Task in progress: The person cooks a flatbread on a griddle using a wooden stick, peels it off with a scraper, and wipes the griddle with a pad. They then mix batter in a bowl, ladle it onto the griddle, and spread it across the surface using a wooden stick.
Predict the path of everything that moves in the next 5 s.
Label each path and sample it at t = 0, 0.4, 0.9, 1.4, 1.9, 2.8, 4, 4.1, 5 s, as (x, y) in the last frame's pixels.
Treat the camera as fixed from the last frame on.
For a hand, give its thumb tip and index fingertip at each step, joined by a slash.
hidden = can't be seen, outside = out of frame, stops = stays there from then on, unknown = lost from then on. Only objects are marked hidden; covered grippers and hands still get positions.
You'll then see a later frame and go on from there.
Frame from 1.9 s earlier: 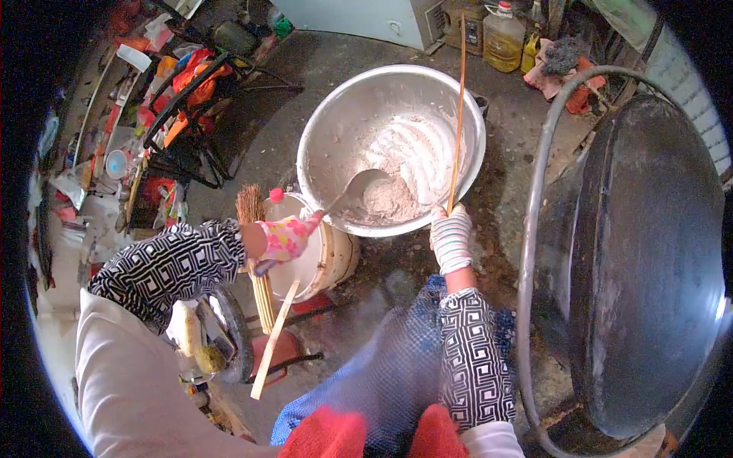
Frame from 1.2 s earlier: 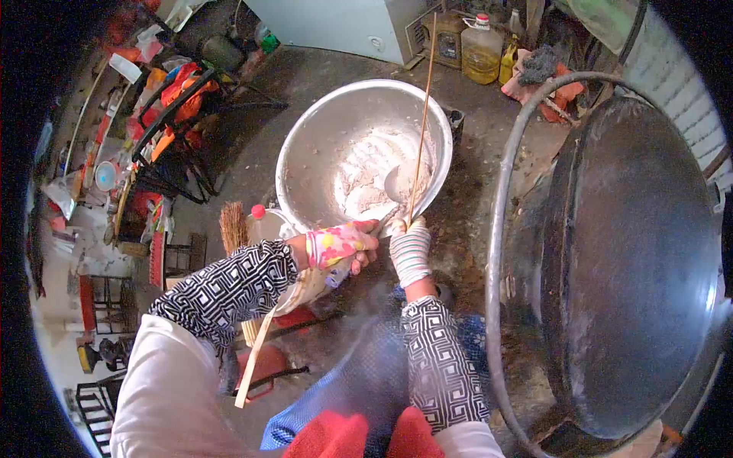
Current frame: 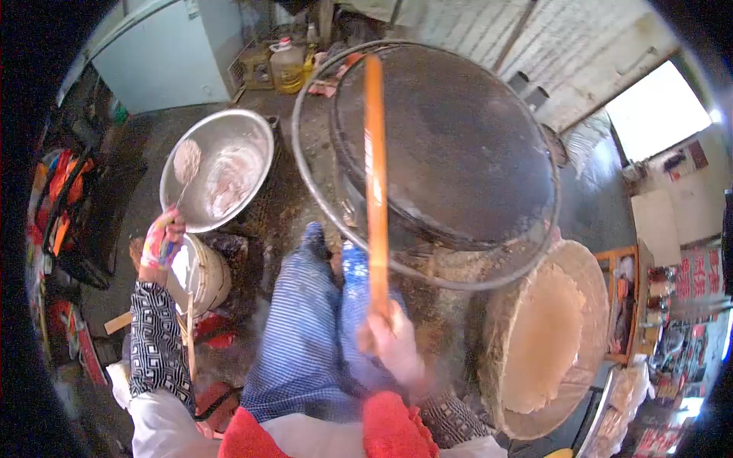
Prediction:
long flat wooden stick: (376, 189) (517, 183) (539, 216) (522, 223) (528, 246) (420, 213) (435, 227) (469, 225) (483, 234)
metal ladle with blue handle: (179, 200) (203, 170) (463, 175) (447, 212) (454, 220) (191, 220) (192, 238) stops
round rotating griddle with metal ring rail: (441, 147) (441, 147) (441, 147) (441, 147) (441, 147) (441, 147) (435, 138) (434, 138) (435, 131)
left hand: (173, 213)/(178, 204) (194, 200)/(200, 182) (420, 231)/(451, 195) (396, 258)/(424, 233) (434, 276)/(439, 235) (191, 246)/(192, 237) (408, 303)/(411, 276) (408, 300)/(411, 273) (389, 295)/(395, 270)
right hand: (369, 314)/(365, 308) (489, 254)/(492, 252) (498, 255)/(495, 254) (485, 260)/(481, 258) (504, 275)/(496, 278) (448, 294)/(454, 300) (458, 296)/(464, 301) (475, 291)/(477, 299) (481, 297)/(483, 306)

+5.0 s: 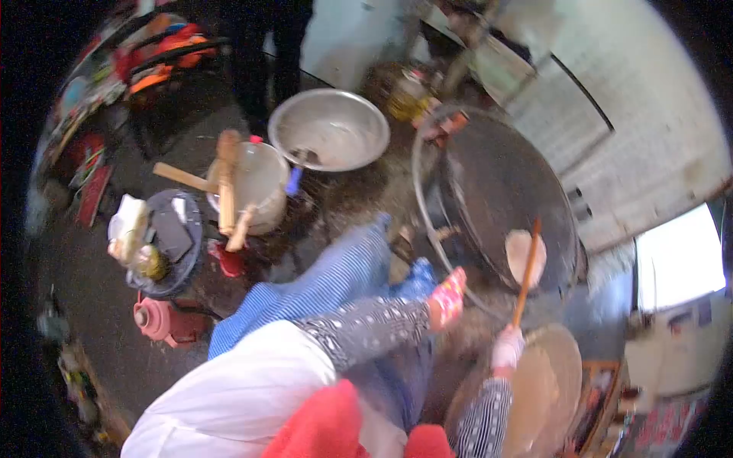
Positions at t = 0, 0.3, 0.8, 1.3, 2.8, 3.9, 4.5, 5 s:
left hand: (444, 295)/(458, 278) (448, 300)/(459, 283) (445, 294)/(454, 277) (439, 276)/(442, 260) (438, 277)/(445, 261) (447, 291)/(454, 277) (439, 274)/(446, 257) (433, 256)/(439, 238)
right hand: (508, 326)/(506, 336) (514, 322)/(512, 330) (512, 331)/(513, 339) (526, 327)/(521, 331) (524, 327)/(523, 335) (519, 330)/(520, 338) (523, 330)/(524, 337) (517, 338)/(519, 344)

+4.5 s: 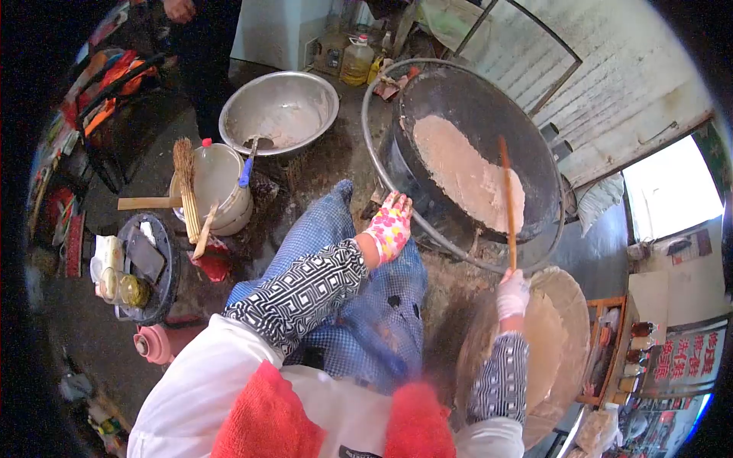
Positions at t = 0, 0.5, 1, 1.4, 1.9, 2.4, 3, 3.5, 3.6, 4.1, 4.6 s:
long flat wooden stick: (508, 208) (508, 219) (502, 208) (495, 214) (519, 219) (499, 212) (500, 222) (523, 226) (504, 211) (522, 223) (505, 214)
left hand: (403, 227)/(407, 208) (391, 209)/(394, 190) (395, 205)/(393, 197) (417, 241)/(419, 224) (406, 223)/(409, 205) (431, 249)/(440, 234) (411, 232)/(417, 216) (402, 223)/(406, 207) (400, 219)/(402, 203) (430, 244)/(431, 233) (409, 234)/(414, 218)
right hand: (509, 270)/(512, 278) (505, 280)/(509, 286) (504, 281)/(506, 288) (502, 281)/(503, 289) (513, 276)/(514, 285) (502, 279)/(504, 288) (502, 286)/(506, 294) (515, 282)/(518, 290) (508, 280)/(514, 287) (516, 279)/(516, 287) (509, 276)/(510, 283)

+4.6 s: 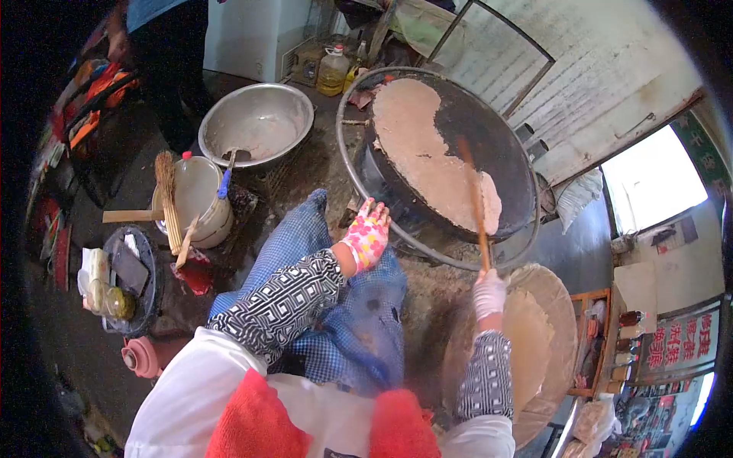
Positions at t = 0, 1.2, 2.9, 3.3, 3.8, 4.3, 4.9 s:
long flat wooden stick: (476, 208) (494, 232) (496, 217) (483, 214) (496, 225) (467, 220) (498, 224)
left hand: (381, 233)/(385, 218) (400, 248)/(403, 234) (410, 259)/(416, 243) (394, 247)/(399, 228) (383, 232)/(386, 216) (375, 228)/(378, 203) (397, 247)/(402, 228)
right hand: (485, 269)/(487, 277) (492, 289)/(495, 298) (494, 276)/(494, 286) (487, 279)/(489, 287) (491, 282)/(494, 290) (480, 289)/(484, 298) (495, 288)/(498, 296)

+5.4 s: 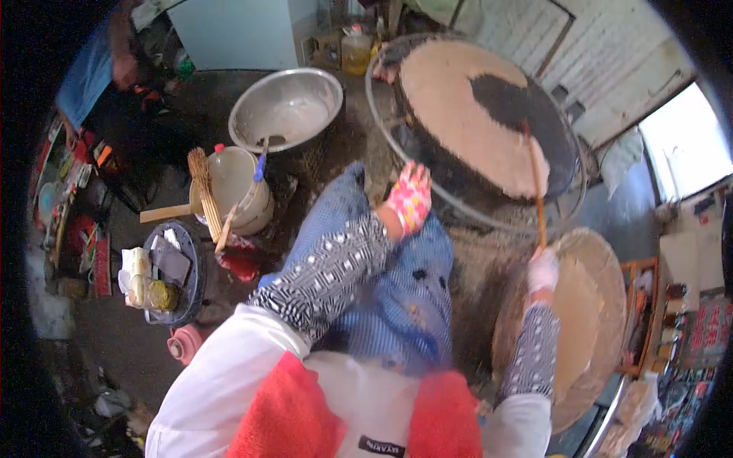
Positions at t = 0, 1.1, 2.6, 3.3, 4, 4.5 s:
long flat wooden stick: (537, 189) (545, 201) (542, 206) (545, 203) (544, 205) (548, 209)
round rotating griddle with metal ring rail: (487, 117) (494, 134) (487, 129) (488, 125) (496, 132) (504, 133)
left hand: (423, 198)/(427, 180) (413, 185)/(410, 175) (416, 196)/(413, 184) (437, 217)/(438, 201) (420, 201)/(422, 180) (409, 191)/(409, 165)
right hand: (539, 248)/(542, 256) (540, 261)/(542, 269) (540, 269)/(543, 277) (543, 262)/(546, 270) stops

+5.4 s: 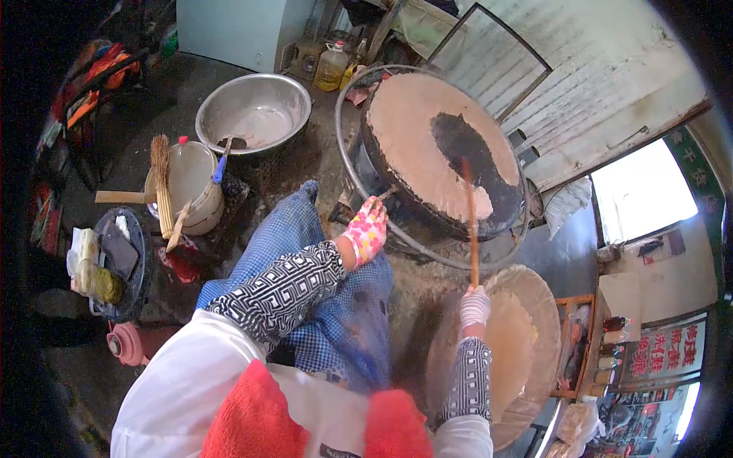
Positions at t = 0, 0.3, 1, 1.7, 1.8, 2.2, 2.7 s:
long flat wooden stick: (473, 226) (473, 224) (480, 227) (471, 236) (483, 242) (473, 236) (464, 225)
round rotating griddle with metal ring rail: (443, 151) (443, 152) (438, 149) (442, 158) (444, 163) (454, 159) (472, 148)
left hand: (377, 232)/(382, 215) (369, 218)/(371, 204) (385, 242)/(389, 228) (360, 214)/(363, 194) (359, 210)/(360, 190) (380, 237)/(389, 214) (376, 221)/(388, 197)
right hand: (471, 285)/(474, 293) (472, 283)/(475, 293) (473, 283)/(476, 293) (475, 295)/(477, 304) (477, 300)/(479, 308) (475, 298)/(479, 304) (478, 291)/(481, 298)

